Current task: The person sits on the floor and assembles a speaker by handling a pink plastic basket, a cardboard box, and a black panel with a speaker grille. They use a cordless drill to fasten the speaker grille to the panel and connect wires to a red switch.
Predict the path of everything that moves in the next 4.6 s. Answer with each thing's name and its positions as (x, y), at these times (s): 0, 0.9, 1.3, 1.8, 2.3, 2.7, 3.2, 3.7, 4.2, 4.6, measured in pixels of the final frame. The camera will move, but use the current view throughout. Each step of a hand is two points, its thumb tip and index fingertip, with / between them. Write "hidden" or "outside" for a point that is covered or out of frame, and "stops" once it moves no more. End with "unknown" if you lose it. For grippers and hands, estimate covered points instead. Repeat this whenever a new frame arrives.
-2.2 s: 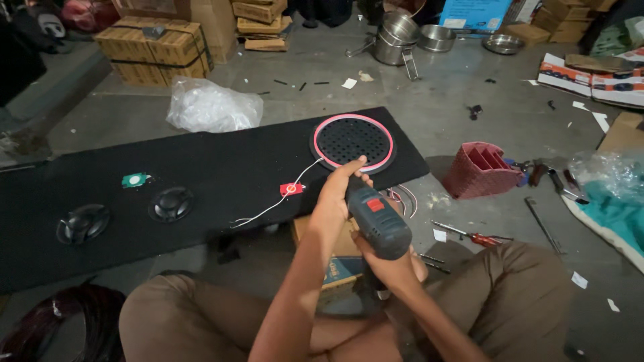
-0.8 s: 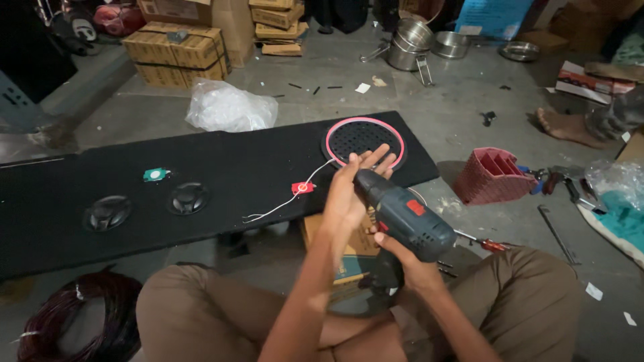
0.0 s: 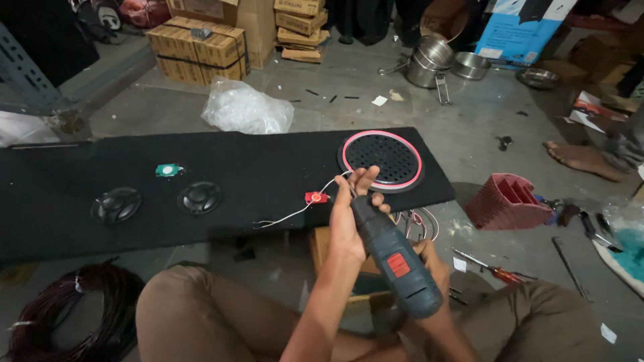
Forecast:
gray cordless drill: (396, 259) (390, 270) (390, 270) (386, 274) (382, 277) (376, 278) (379, 265) (430, 183) (394, 157) (382, 138)
white wire: (307, 206) (307, 206) (307, 206) (307, 206) (307, 206) (307, 206) (307, 206) (315, 198) (327, 159) (327, 158)
left hand: (334, 177)/(360, 173) (338, 180)/(365, 181) (339, 179)/(364, 182) (339, 180)/(370, 185) (385, 206)/(385, 193) (389, 214)/(384, 194) (358, 189)/(371, 197) (329, 168)/(321, 168) (328, 160)/(322, 155) (327, 158)/(322, 155)
right hand: (394, 261)/(409, 253) (388, 268)/(403, 237) (388, 269)/(403, 237) (382, 276)/(396, 243) (398, 264)/(394, 244) (398, 273)/(382, 252) (383, 273)/(393, 235) (411, 197)/(415, 172) (380, 161)/(381, 169) (367, 149)/(374, 159)

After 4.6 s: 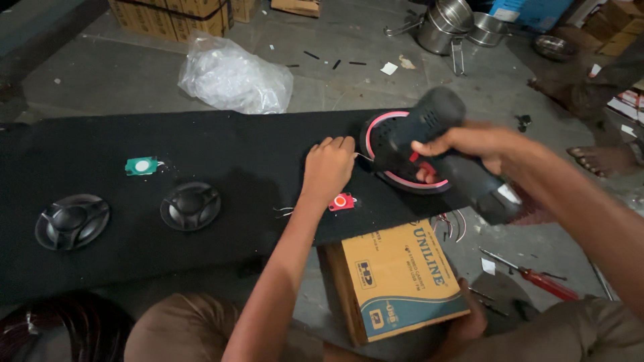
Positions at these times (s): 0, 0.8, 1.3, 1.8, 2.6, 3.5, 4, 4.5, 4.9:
gray cordless drill: (435, 136) (419, 132) (429, 135) (418, 122) (413, 124) (419, 122) (415, 121) (440, 135) (425, 150)
white wire: (354, 156) (286, 212) (316, 207) stops
left hand: (354, 156)/(348, 153) (367, 162)/(365, 150) (451, 102)/(432, 90) (434, 85)/(415, 94) (427, 86)/(410, 94) (434, 85)/(416, 91) (435, 84)/(418, 91) (442, 99)/(421, 100) (434, 117)/(423, 88)
right hand: (416, 151)/(419, 161) (402, 140)/(412, 156) (403, 155)/(409, 163) (431, 139)/(442, 117) (432, 139)/(437, 122) (430, 138)/(440, 115) (431, 138)/(439, 118) (408, 146)/(416, 86) (352, 96)/(350, 42)

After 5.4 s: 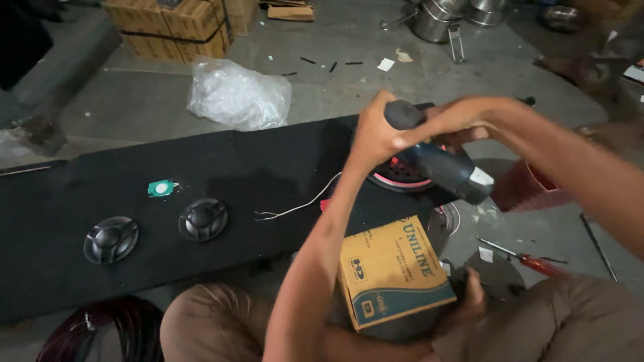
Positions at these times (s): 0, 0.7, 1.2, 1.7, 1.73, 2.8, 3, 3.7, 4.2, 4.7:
gray cordless drill: (423, 149) (415, 133) (415, 132) (414, 133) (414, 133) (408, 134) (405, 129) (406, 133) (390, 136) (394, 139)
left hand: (423, 127)/(396, 108) (414, 104)/(393, 96) (413, 105)/(390, 97) (412, 107)/(392, 95) (412, 107)/(391, 96) (408, 106)/(387, 97) (401, 107)/(380, 100) (406, 105)/(384, 96) (391, 115)/(371, 104) (401, 111)/(396, 98)
right hand: (404, 140)/(428, 144) (396, 159)/(399, 158) (410, 159)/(413, 153) (414, 157)/(419, 149) (414, 157)/(419, 149) (404, 158)/(414, 155) (410, 153)/(418, 146) (406, 151)/(413, 144) (390, 153)/(397, 152) (381, 153)/(384, 155)

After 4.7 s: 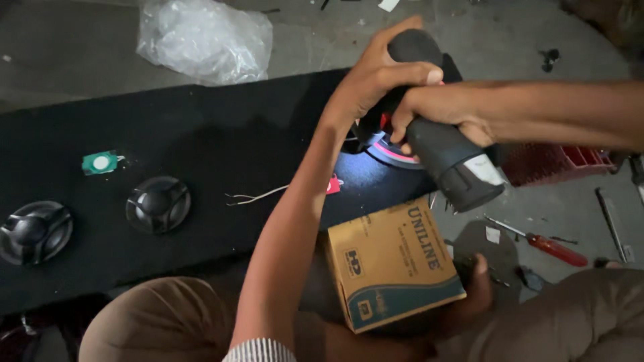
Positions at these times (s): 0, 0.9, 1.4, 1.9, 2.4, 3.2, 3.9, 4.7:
gray cordless drill: (418, 111) (423, 94) (425, 105) (419, 97) (425, 93) (474, 95) outside (641, 315)
thin drill bit: hidden hidden hidden hidden hidden hidden (635, 215) (553, 242)
left hand: (434, 71)/(427, 51) (421, 59)/(407, 45) (433, 68)/(411, 51) (425, 67)/(403, 50) (447, 67)/(417, 52) (342, 156)/(339, 131) outside (538, 218)/(565, 251)
right hand: (397, 129)/(400, 131) (400, 128)/(406, 129) (397, 129)/(404, 130) (392, 129)/(401, 128) (411, 132)/(423, 102) (464, 141)/(449, 122) outside (638, 337)/outside

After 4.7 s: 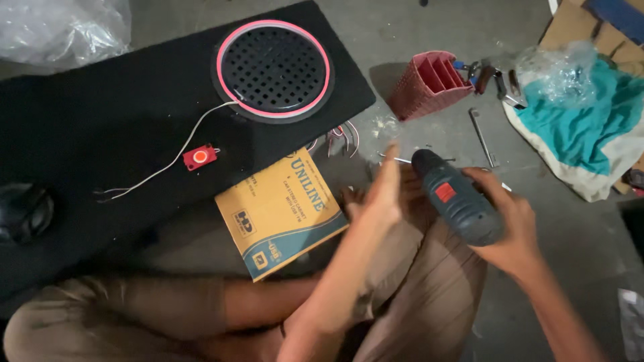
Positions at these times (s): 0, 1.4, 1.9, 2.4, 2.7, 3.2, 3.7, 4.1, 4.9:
gray cordless drill: (458, 199) (424, 226) (361, 230) (350, 235) (350, 240) (331, 268) (346, 156) (330, 140) (258, 16)
thick silver drill bit: hidden (332, 106) (284, 117) (274, 121) (278, 120) (298, 113) (236, 132) (241, 126) (230, 103)
left hand: (395, 143)/(421, 166) (346, 110)/(360, 127) (296, 122)/(312, 139) (287, 126)/(304, 141) (301, 127)/(314, 139) (330, 188)/(346, 141) (271, 128)/(291, 121) (263, 119)/(285, 114) (64, 65)/(105, 64)
right hand: (459, 217)/(470, 170) (423, 231)/(439, 188) (367, 236)/(377, 197) (351, 240)/(366, 197) (350, 246)/(366, 200) (367, 237)/(361, 229) (322, 197)/(325, 156) (316, 178)/(316, 144) (283, 66)/(278, 62)

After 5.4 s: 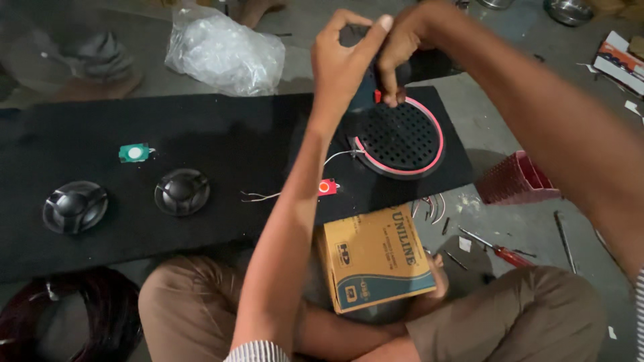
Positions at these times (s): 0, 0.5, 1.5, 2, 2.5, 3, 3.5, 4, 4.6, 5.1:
gray cordless drill: (367, 68) (384, 71) (406, 81) (399, 83) (398, 80) (396, 89) (393, 89) (391, 87) (395, 103) (387, 95)
thick silver drill bit: (354, 153) (357, 151) (362, 147) (360, 151) (364, 149) (361, 150) (363, 151) (367, 149) hidden hidden
left hand: (388, 22)/(370, 28) (391, 28)/(382, 35) (420, 39)/(407, 40) (411, 42)/(398, 42) (409, 39)/(394, 43) (409, 49)/(398, 48) (402, 56)/(394, 56) (411, 16)/outside (458, 46)/outside (419, 61)/(395, 68)
right hand: (389, 106)/(393, 105) (397, 103)/(411, 65) (411, 99)/(425, 67) (409, 100)/(421, 74) (411, 89)/(416, 59) (408, 99)/(420, 78) (404, 103)/(416, 88) (421, 99)/(424, 83) (416, 108)/(424, 79) (417, 97)/(420, 80)

